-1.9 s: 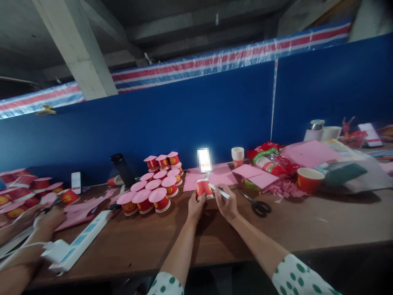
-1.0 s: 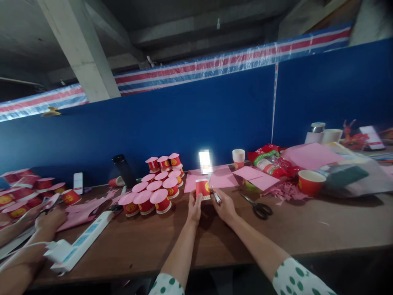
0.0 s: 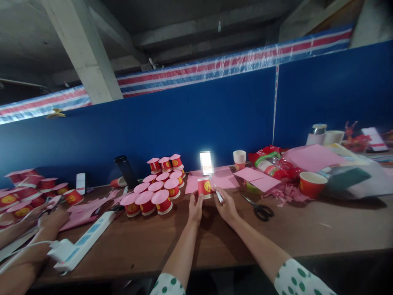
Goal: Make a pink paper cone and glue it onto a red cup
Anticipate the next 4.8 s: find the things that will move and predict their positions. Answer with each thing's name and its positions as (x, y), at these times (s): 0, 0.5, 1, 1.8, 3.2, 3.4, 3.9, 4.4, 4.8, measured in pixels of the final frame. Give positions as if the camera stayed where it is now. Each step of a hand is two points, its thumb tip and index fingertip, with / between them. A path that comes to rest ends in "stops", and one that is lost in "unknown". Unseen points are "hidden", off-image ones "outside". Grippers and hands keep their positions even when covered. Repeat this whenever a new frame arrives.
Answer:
red paper cup with gold emblem and white base: (204, 188) (205, 188) (204, 188) (193, 189) (187, 203) stops
slim white glue pen: (219, 196) (219, 197) (219, 195) (219, 192) (233, 189) (234, 186) (232, 191) (229, 194) (229, 194)
left hand: (202, 193)/(200, 190) (207, 195)/(202, 190) (207, 196)/(199, 188) (198, 195)/(189, 189) (198, 221)/(201, 210) (216, 210)/(220, 200) (222, 197)/(225, 199) (220, 198)/(219, 201) (218, 199)/(216, 201)
right hand: (216, 195)/(212, 188) (216, 196)/(212, 189) (217, 196)/(214, 187) (216, 194)/(215, 184) (239, 189)/(236, 192) (240, 188)/(236, 190) (225, 189)/(223, 189) (223, 193)/(220, 193) (223, 194)/(218, 194)

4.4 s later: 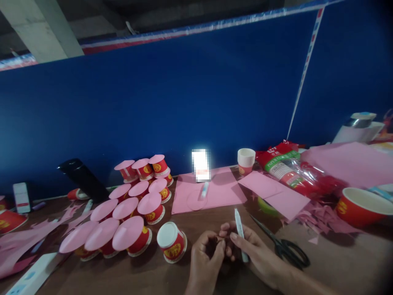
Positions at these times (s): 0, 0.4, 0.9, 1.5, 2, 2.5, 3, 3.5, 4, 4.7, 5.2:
slim white glue pen: (241, 234) (241, 235) (238, 220) (234, 219) (230, 228) (233, 229) (234, 232) (234, 237) (233, 238) (251, 210) hidden
left hand: (225, 241)/(224, 244) (222, 240)/(218, 241) (215, 232)/(216, 224) (211, 230)/(211, 223) (209, 229)/(211, 224) (205, 227)/(209, 228) (206, 229)/(209, 228) (213, 232)/(217, 234) (215, 232)/(218, 235) (219, 240)/(215, 223) (220, 240)/(220, 226)
right hand: (231, 234)/(225, 229) (232, 236)/(222, 231) (243, 220)/(233, 219) (243, 223)/(232, 213) (241, 230)/(233, 227) (241, 234)/(237, 228) (240, 237)/(235, 229) (238, 240)/(232, 232) (235, 238)/(232, 238) (265, 216)/(259, 214) (210, 195)/(206, 194)

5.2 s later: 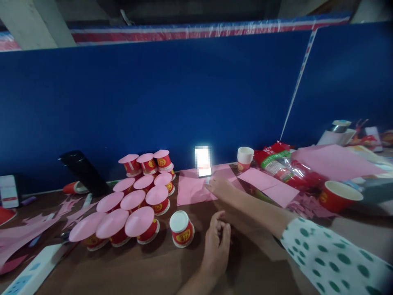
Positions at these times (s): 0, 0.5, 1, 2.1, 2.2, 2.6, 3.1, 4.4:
white and blue glue stick: (208, 181) (208, 190) (209, 200) (240, 235) (237, 236) (240, 205) (239, 205) (235, 213)
pink paper circle: (200, 193) (200, 193) (203, 196) (229, 233) (229, 234) (231, 233) (228, 226) (237, 236)
left hand: (228, 224)/(225, 213) (229, 226)/(226, 214) (229, 225)/(227, 215) (227, 223)/(227, 216) (227, 224)/(229, 218) (229, 226)/(232, 219) (221, 234)/(226, 229) (235, 230)/(229, 221)
right hand: (214, 188)/(209, 187) (207, 191)/(206, 187) (210, 201)/(207, 199) (244, 236)/(240, 237) (240, 241)/(238, 237) (240, 216)/(237, 211) (241, 216)/(236, 204) (242, 224)/(240, 218)

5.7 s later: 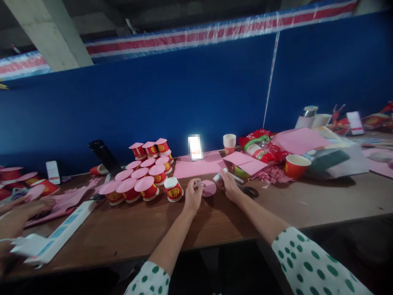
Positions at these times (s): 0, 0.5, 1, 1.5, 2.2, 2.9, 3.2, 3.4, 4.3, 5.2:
white and blue glue stick: (220, 175) (217, 180) (212, 183) (211, 184) (210, 186) (212, 184) (210, 184) stops
left hand: (204, 182)/(201, 180) (197, 196)/(201, 193) (199, 205)/(206, 196) stops
right hand: (220, 169)/(222, 177) (213, 176)/(217, 180) (210, 183)/(208, 182) (209, 184)/(208, 185) (209, 188)/(207, 186) (209, 185)/(211, 188) (207, 188)/(210, 189) stops

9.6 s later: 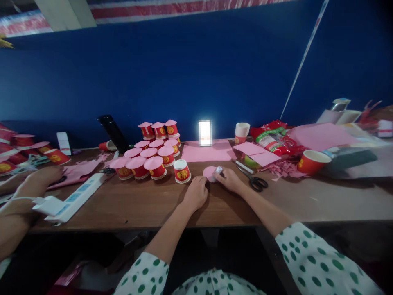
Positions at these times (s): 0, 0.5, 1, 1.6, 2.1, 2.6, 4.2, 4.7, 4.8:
white and blue glue stick: (219, 171) (221, 170) (228, 165) (228, 166) (231, 164) stops
pink paper circle: (211, 174) (211, 173) (212, 174) (213, 175) (212, 176) (215, 176) (217, 172) stops
left hand: (204, 187)/(209, 183) (203, 187)/(209, 182) (204, 188)/(210, 179) (203, 187)/(210, 179) (202, 180)/(207, 177) (204, 179)/(207, 174) (219, 188)/(221, 178) (218, 175)/(216, 168) (216, 173)/(217, 166)
right hand: (215, 173)/(215, 175) (218, 172)/(220, 174) (228, 167)/(228, 163) (226, 169)/(226, 165) (219, 175)/(221, 174) (223, 175)/(225, 171) (224, 173)/(224, 170) stops

